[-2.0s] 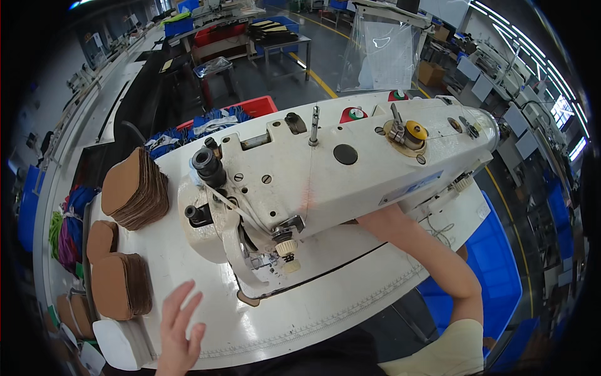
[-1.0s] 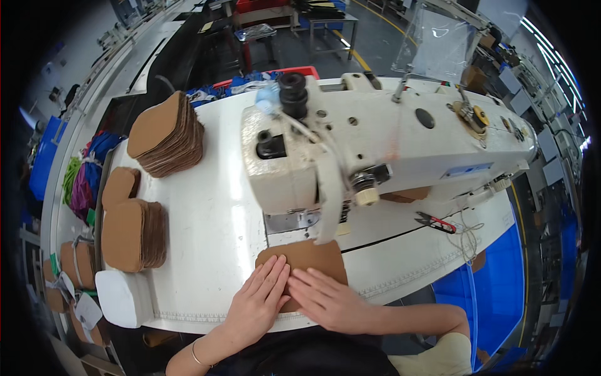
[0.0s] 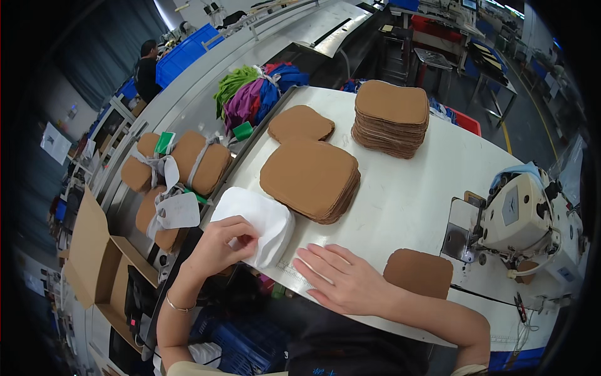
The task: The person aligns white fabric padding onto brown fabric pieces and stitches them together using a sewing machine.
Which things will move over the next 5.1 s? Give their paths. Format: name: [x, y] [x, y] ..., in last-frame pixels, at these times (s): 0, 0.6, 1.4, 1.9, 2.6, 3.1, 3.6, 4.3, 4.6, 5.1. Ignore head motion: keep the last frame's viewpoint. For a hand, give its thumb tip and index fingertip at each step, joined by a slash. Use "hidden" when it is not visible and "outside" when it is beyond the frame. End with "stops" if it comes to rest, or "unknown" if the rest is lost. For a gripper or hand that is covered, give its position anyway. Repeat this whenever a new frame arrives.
white padding sheet: [252, 224] [163, 188] [401, 335] [405, 289] [402, 285] [402, 284] [403, 285] [406, 287] [415, 282] [402, 282]
left hand: [254, 244]/[255, 240] [144, 194]/[156, 177] [380, 315]/[387, 308] [372, 269]/[378, 258] [370, 267]/[377, 258] [371, 267]/[378, 257] [378, 269]/[386, 258] [379, 273]/[388, 262] [383, 262]/[392, 249] [363, 278]/[375, 251]
right hand: [312, 290]/[300, 262] [278, 281]/[268, 248] [415, 347]/[406, 331] [431, 329]/[433, 315] [426, 332]/[428, 316] [424, 332]/[429, 314] [425, 331]/[426, 321] [429, 329]/[428, 321] [432, 326]/[437, 307] [400, 316]/[423, 270]

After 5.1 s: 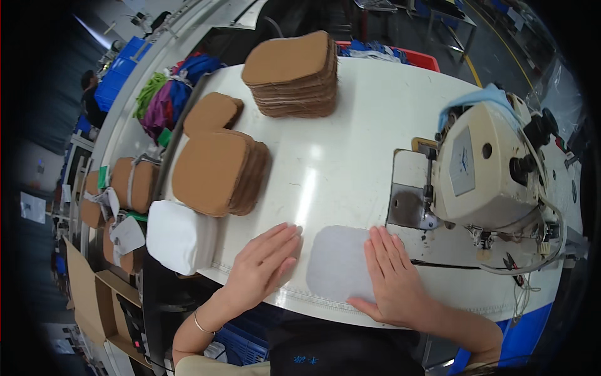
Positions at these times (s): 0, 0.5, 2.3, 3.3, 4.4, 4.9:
brown fabric piece: [210, 172] [207, 167] [365, 267] [363, 264] [381, 255] hidden
left hand: [296, 267]/[301, 235] [222, 210]/[219, 200] [378, 244]/[375, 237] [376, 243]/[380, 237] [374, 245]/[389, 225] [374, 259]/[393, 251]
right hand: [352, 301]/[370, 247] [363, 297]/[381, 247] [385, 303]/[389, 280] [383, 305]/[390, 279] [400, 268]/[400, 258] [409, 288]/[405, 264]

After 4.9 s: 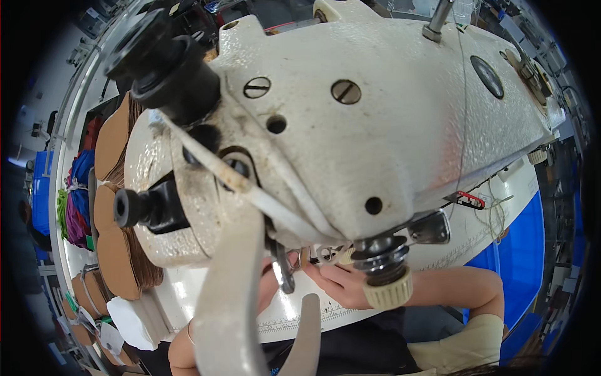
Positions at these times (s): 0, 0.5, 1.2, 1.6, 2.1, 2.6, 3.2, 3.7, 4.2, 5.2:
brown fabric piece: hidden hidden [277, 260] [262, 235] [223, 244] hidden hidden hidden hidden hidden
left hand: [278, 271]/[288, 257] [281, 276]/[291, 265] [238, 279]/[244, 262] [226, 277]/[230, 268] [277, 276]/[293, 260] [270, 260]/[288, 244] [278, 261]/[291, 243] [286, 257]/[294, 239] [275, 263]/[293, 250] [275, 258]/[292, 245]
right hand: [335, 280]/[311, 263] [334, 283]/[311, 266] [334, 279]/[327, 268] [344, 266]/[311, 252] [336, 268]/[318, 257] [345, 272]/[336, 266] [338, 269]/[328, 262] [338, 267]/[327, 257] [338, 260]/[328, 247] [331, 250]/[320, 238]

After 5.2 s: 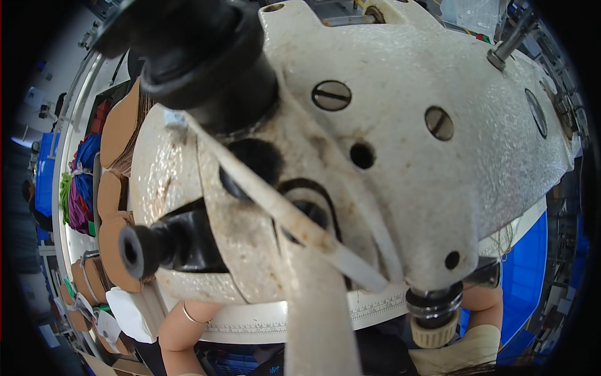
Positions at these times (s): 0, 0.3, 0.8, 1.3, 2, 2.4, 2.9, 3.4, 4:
brown fabric piece: hidden hidden hidden hidden hidden hidden [216, 220] [269, 288] [122, 114]
left hand: [284, 259]/[304, 248] [287, 259]/[304, 247] [287, 256]/[302, 242] [289, 253]/[299, 235] [268, 264]/[291, 250] [276, 258]/[294, 240] [282, 245]/[288, 221] [293, 331]/[277, 288] [113, 142]/[114, 108]
right hand: [341, 255]/[331, 242] [341, 252]/[329, 239] [340, 254]/[332, 242] [340, 248]/[340, 238] [337, 247]/[324, 243] [337, 250]/[327, 243] [341, 254]/[334, 243] [350, 239]/[343, 231] [351, 235]/[329, 223]

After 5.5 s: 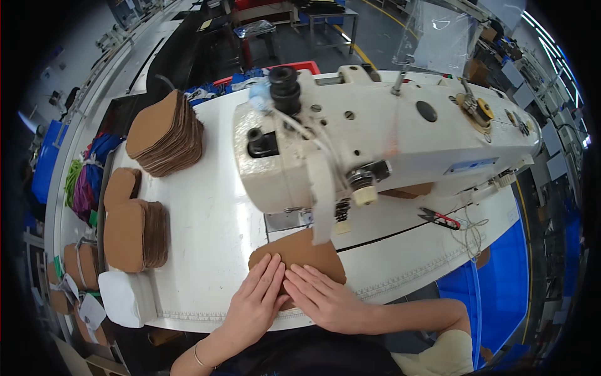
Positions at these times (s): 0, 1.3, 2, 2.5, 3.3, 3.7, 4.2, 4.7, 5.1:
brown fabric piece: [297, 263] [282, 260] [282, 260] [282, 260] [282, 260] [282, 260] [282, 260] hidden hidden
white padding sheet: [118, 299] [127, 294] [132, 294] [85, 314] [265, 316] [262, 278] stops
left hand: [283, 298]/[281, 269] [135, 311]/[132, 306] [132, 306]/[130, 304] [90, 336]/[81, 316] [231, 314]/[222, 298] [227, 277]/[226, 267] [225, 279]/[225, 268] [229, 278]/[228, 266] [230, 278]/[229, 265]
right hand: [307, 301]/[295, 281] [170, 318]/[144, 310] [162, 317]/[151, 314] [145, 333]/[127, 300] [306, 333]/[297, 302] [318, 299]/[307, 286] [321, 310]/[309, 296] stops

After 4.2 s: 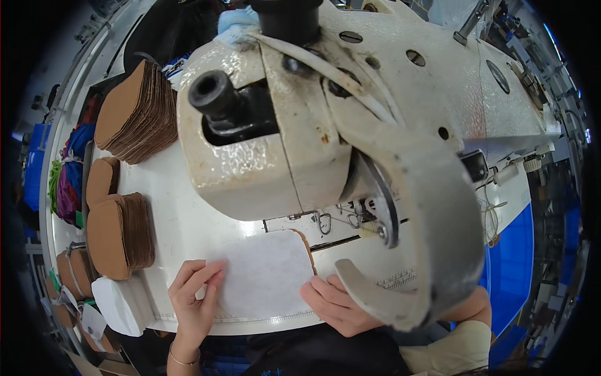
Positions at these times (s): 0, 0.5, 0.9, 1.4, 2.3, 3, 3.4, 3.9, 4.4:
left hand: [220, 275]/[219, 263] [224, 273]/[222, 261] [226, 273]/[223, 259] [230, 274]/[228, 258] [232, 275]/[230, 261] [268, 295]/[248, 247] [129, 278]/[119, 269] [128, 278]/[124, 269] [118, 272]/[118, 265]
right hand: [330, 304]/[317, 290] [333, 305]/[319, 291] [331, 306]/[318, 291] [332, 301]/[324, 294] [334, 299]/[322, 293] [286, 302]/[271, 248] [294, 306]/[281, 247] [298, 300]/[284, 249] [295, 300]/[274, 260]

